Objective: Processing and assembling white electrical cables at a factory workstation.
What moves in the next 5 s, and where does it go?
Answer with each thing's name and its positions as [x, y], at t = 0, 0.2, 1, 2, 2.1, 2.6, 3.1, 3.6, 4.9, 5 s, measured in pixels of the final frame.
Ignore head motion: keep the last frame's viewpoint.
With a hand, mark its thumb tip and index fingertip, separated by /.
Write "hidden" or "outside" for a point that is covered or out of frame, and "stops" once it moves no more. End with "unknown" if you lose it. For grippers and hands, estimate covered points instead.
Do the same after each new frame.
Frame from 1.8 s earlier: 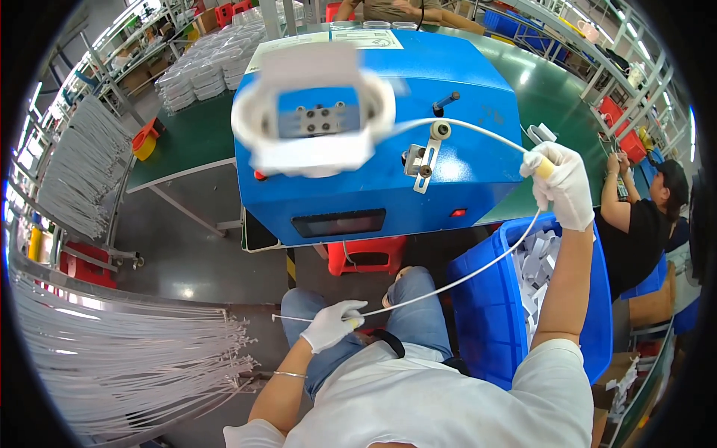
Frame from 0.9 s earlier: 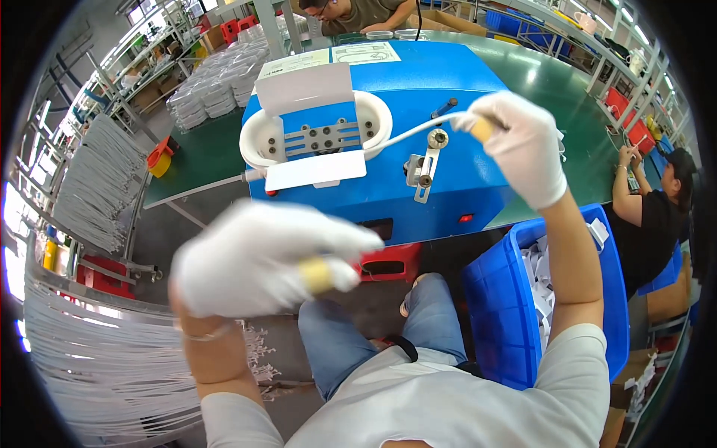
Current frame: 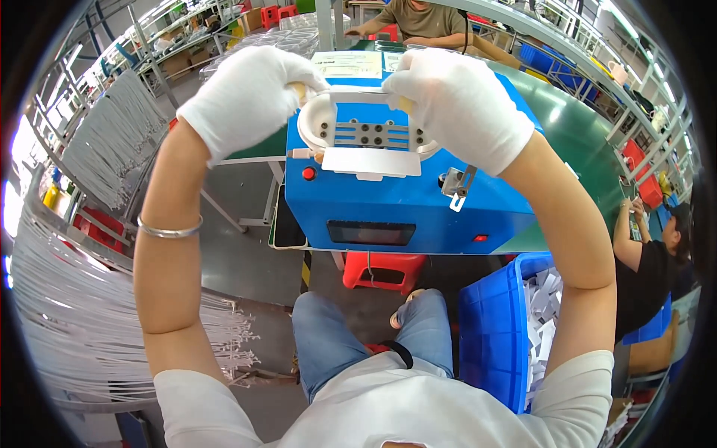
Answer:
white electrical cable: [308, 121] [440, 139] [439, 140] [305, 120] [306, 124] [595, 176] [564, 197] stops
white cardboard cable holder: [367, 129] [373, 130] [380, 126] [374, 125] [375, 128] [565, 134] [563, 189] stops
white cardboard cable holder: hidden hidden hidden hidden hidden hidden [547, 286] [563, 254] [363, 125] [377, 129]
left hand: [306, 95]/[321, 89] [344, 98]/[349, 86] [346, 102]/[350, 81] [290, 164]/[305, 139] [292, 174]/[310, 154] [404, 307]/[359, 167] [367, 258]/[345, 196] [502, 311]/[502, 273] [349, 177]/[360, 177] [361, 177]/[371, 176]
right hand: [420, 103]/[404, 92] [405, 101]/[395, 87] [395, 85]/[385, 79] [394, 107]/[384, 96] [391, 109]/[383, 99] [593, 129]/[576, 120] [554, 293]/[556, 291] [584, 251]/[578, 251] [396, 78]/[394, 76] [409, 82]/[408, 80]

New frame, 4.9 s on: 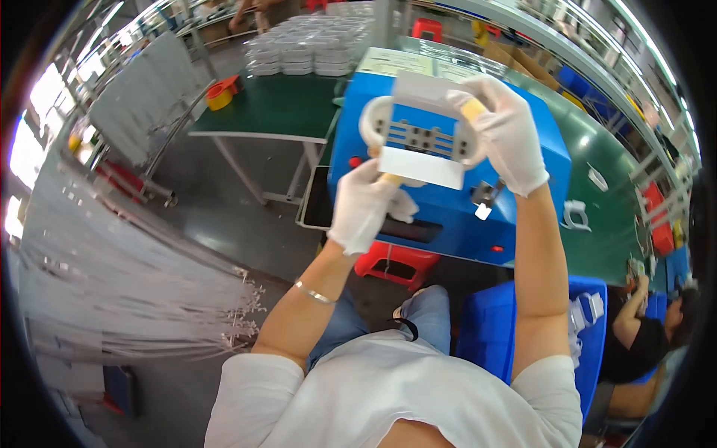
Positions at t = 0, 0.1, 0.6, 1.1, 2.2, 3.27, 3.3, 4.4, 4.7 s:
white cardboard cable holder: [423, 132] [434, 137] [446, 140] stops
white electrical cable: hidden hidden [93, 206] [130, 210] [533, 275] [567, 255] [567, 253] [607, 231] [588, 243]
left hand: [399, 172]/[407, 174] [408, 174]/[416, 175] [105, 190]/[96, 199] [202, 283]/[236, 275] [401, 260]/[419, 268] [387, 142]/[379, 149] [386, 143]/[377, 148] [368, 299]/[372, 297] [406, 331]/[409, 328]
right hand: [457, 97]/[454, 94] [467, 103]/[465, 99] [541, 175]/[534, 136] [493, 189]/[473, 153] [559, 275]/[561, 244] [573, 260]/[568, 264] [574, 258]/[570, 262] [611, 234]/[605, 242] [589, 242]/[585, 254]

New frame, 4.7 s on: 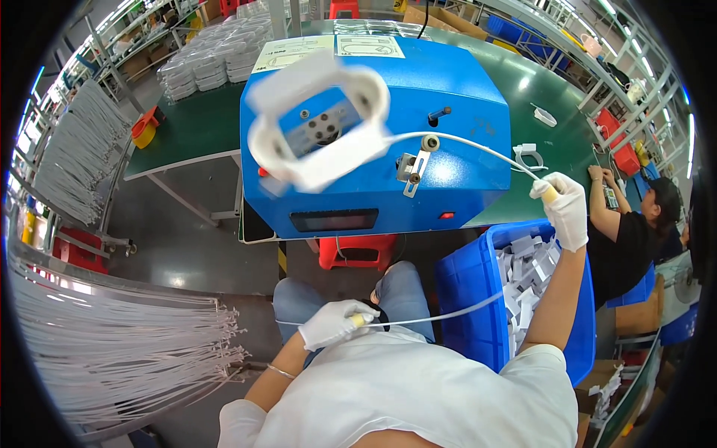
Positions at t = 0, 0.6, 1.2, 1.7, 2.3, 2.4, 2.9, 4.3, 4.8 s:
white cardboard cable holder: [319, 123] [319, 123] [319, 123] [319, 123] [325, 123] [323, 125] [328, 122] [326, 118] [383, 86]
white electrical cable: [538, 179] [514, 183] [440, 132] [390, 120] [385, 136] [383, 138] [392, 135] [263, 116] [443, 95]
left hand: [369, 319]/[373, 314] [347, 325]/[347, 315] [402, 315]/[413, 292] [354, 49]/[375, 45] [285, 94]/[292, 75] [291, 96]/[294, 78] [286, 71]/[287, 48] [273, 175]/[301, 162] [338, 263]/[296, 133]
right hand: [539, 178]/[538, 190] [520, 179]/[521, 200] [491, 171]/[487, 186] [380, 29]/[381, 18] [374, 104]/[355, 84] [365, 104]/[352, 81] [340, 80]/[329, 77] [345, 100]/[335, 80] [477, 77]/[462, 71]

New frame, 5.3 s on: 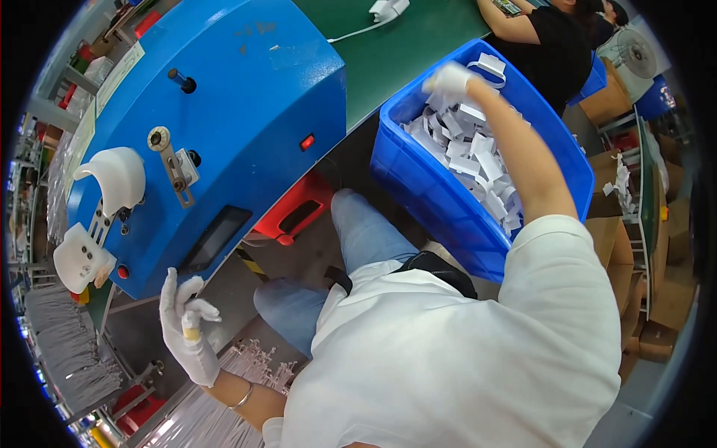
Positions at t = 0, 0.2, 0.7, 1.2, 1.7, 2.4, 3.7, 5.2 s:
white cardboard cable holder: hidden [431, 122] [204, 157] [74, 235] [88, 218] stops
white electrical cable: hidden hidden hidden hidden hidden outside outside [307, 212]
left hand: [187, 314]/[168, 277] [184, 297]/[169, 261] [193, 270]/[229, 236] [53, 264]/[47, 249] [119, 262]/[136, 244] outside outside/[113, 430] outside
right hand: [436, 96]/[423, 87] [427, 123]/[432, 120] [304, 166]/[267, 166] [103, 173]/[77, 145] [68, 153]/[75, 131] [101, 106]/[89, 94] [114, 177]/[106, 175] [407, 125]/[387, 142]

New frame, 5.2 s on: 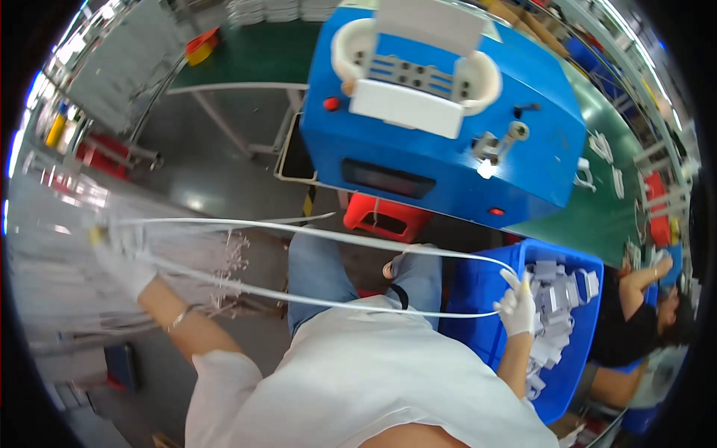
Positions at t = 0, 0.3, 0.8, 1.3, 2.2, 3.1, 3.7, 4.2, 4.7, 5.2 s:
white electrical cable: [493, 262] [406, 265] [525, 235] [551, 215] [614, 169] [593, 192] [562, 166] [493, 107] [495, 87] [484, 108]
left hand: [97, 220]/[107, 208] [336, 240]/[353, 253] [333, 80]/[341, 86] [352, 71]/[347, 72] [234, 157]/[231, 126] [389, 284]/[403, 265] [413, 303]/[428, 287] [415, 67]/[446, 54] [375, 10]/[394, 7] [404, 30]/[405, 21]
right hand: [533, 273]/[513, 267] [456, 269]/[460, 218] [527, 236]/[518, 241] [552, 218]/[546, 226] [608, 168]/[602, 174] [592, 193]/[586, 207] [568, 171]/[559, 187] [557, 78]/[566, 76] [499, 18]/outside [467, 64]/[461, 41]

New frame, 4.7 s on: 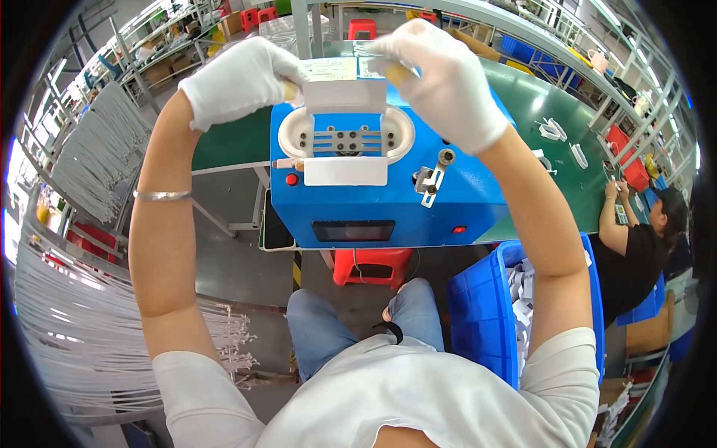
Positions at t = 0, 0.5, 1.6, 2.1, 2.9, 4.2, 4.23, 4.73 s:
white cardboard cable holder: [346, 132] [348, 139] [354, 138] [356, 137] [358, 138] [337, 114] [379, 106] [538, 178]
white electrical cable: [406, 129] [407, 149] [414, 149] [423, 144] [417, 148] [330, 43] [377, 37] [533, 189]
left hand: [300, 98]/[314, 89] [324, 109]/[324, 100] [323, 114]/[331, 94] [327, 111]/[330, 99] [316, 112]/[319, 92] [359, 244]/[325, 137] [375, 276]/[336, 141] [309, 254]/[295, 208]
right hand: [393, 71]/[375, 58] [382, 117]/[373, 100] [367, 103]/[357, 94] [364, 100]/[355, 97] [338, 96]/[356, 103] [409, 100]/[398, 89] [444, 106]/[433, 94] [542, 243]/[539, 239]

